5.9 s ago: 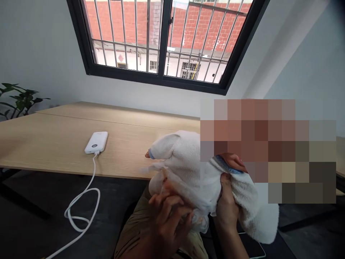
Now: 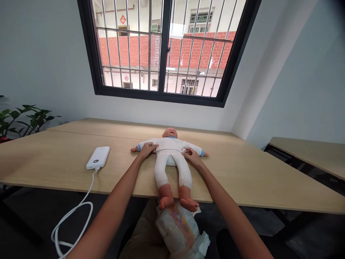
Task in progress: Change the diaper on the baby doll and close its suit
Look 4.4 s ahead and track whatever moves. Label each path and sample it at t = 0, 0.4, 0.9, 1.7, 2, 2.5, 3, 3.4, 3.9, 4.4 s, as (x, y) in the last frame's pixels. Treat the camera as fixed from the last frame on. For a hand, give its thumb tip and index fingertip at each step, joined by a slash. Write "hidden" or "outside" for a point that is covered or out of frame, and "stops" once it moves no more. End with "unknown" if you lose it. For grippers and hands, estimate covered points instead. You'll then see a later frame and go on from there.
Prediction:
left hand: (159, 146)/(154, 150) (160, 152)/(158, 149) (154, 145)/(154, 146) (156, 145)/(154, 145) (160, 148)/(160, 146) (164, 146)/(162, 145) (161, 146)/(159, 147) stops
right hand: (182, 153)/(183, 150) (184, 150)/(184, 151) (188, 146)/(188, 149) (184, 148)/(184, 150) (182, 153)/(180, 149) stops

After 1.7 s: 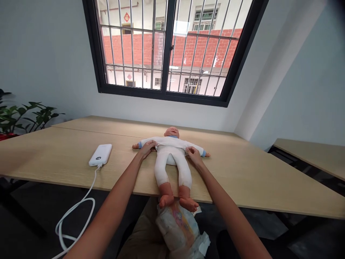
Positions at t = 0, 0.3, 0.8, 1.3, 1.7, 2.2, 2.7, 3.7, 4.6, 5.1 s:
left hand: (157, 144)/(156, 144) (162, 147)/(162, 145) (165, 145)/(164, 144) (163, 145)/(161, 146) (165, 146)/(162, 146) (165, 146)/(162, 147) (163, 144)/(160, 147) (168, 153)/(168, 147) (161, 151)/(159, 150) unknown

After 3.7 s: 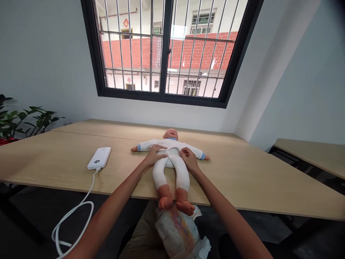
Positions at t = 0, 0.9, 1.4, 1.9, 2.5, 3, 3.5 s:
white diaper with orange print: (179, 232) (179, 232) (179, 232) (179, 232) (179, 232) (179, 233) (166, 239)
left hand: (167, 155)/(167, 149) (160, 153)/(158, 153) unknown

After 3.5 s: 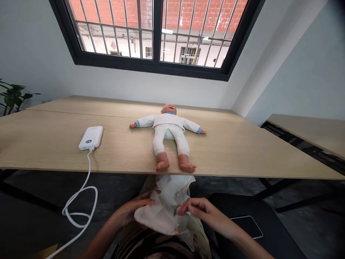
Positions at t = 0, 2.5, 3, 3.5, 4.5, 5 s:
baby doll in white suit: (169, 127) (173, 122) (177, 120) (171, 126) stops
white diaper with orange print: (168, 205) (207, 177) (184, 161) (168, 149) (167, 151) (169, 134)
left hand: (154, 202)/(159, 195) (171, 111)/(182, 117) (179, 91)/(191, 97) (163, 144)/(175, 147) (148, 152)/(148, 144) (153, 145)/(152, 133)
right hand: (188, 207)/(180, 215) (203, 159)/(204, 163) unknown

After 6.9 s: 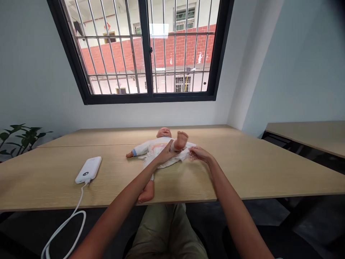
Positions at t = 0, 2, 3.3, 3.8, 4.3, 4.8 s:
left hand: (180, 153)/(179, 146) (181, 166)/(186, 154) (183, 168)/(184, 153) stops

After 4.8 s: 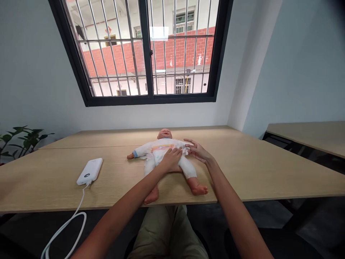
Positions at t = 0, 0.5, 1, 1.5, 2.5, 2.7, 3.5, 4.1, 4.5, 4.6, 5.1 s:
white diaper with orange print: (166, 155) (166, 156) (165, 156) (164, 156) (165, 158) (165, 158) (163, 159) (164, 161) stops
left hand: (184, 171)/(184, 152) (183, 169)/(185, 151) (182, 172)/(186, 159) (182, 173)/(185, 161) (158, 150)/(158, 146) (145, 161)/(144, 159) (144, 149)/(143, 151) (156, 145)/(157, 145) (158, 151)/(158, 148) stops
right hand: (188, 150)/(185, 140) (184, 144)/(184, 136) (178, 145)/(180, 136) (172, 149)/(172, 141) (175, 139)/(172, 140) (178, 137)/(176, 139) (154, 150)/(151, 148) (154, 148)/(155, 145) (158, 145)/(160, 147) (159, 145)/(162, 148) (166, 150)/(169, 150)

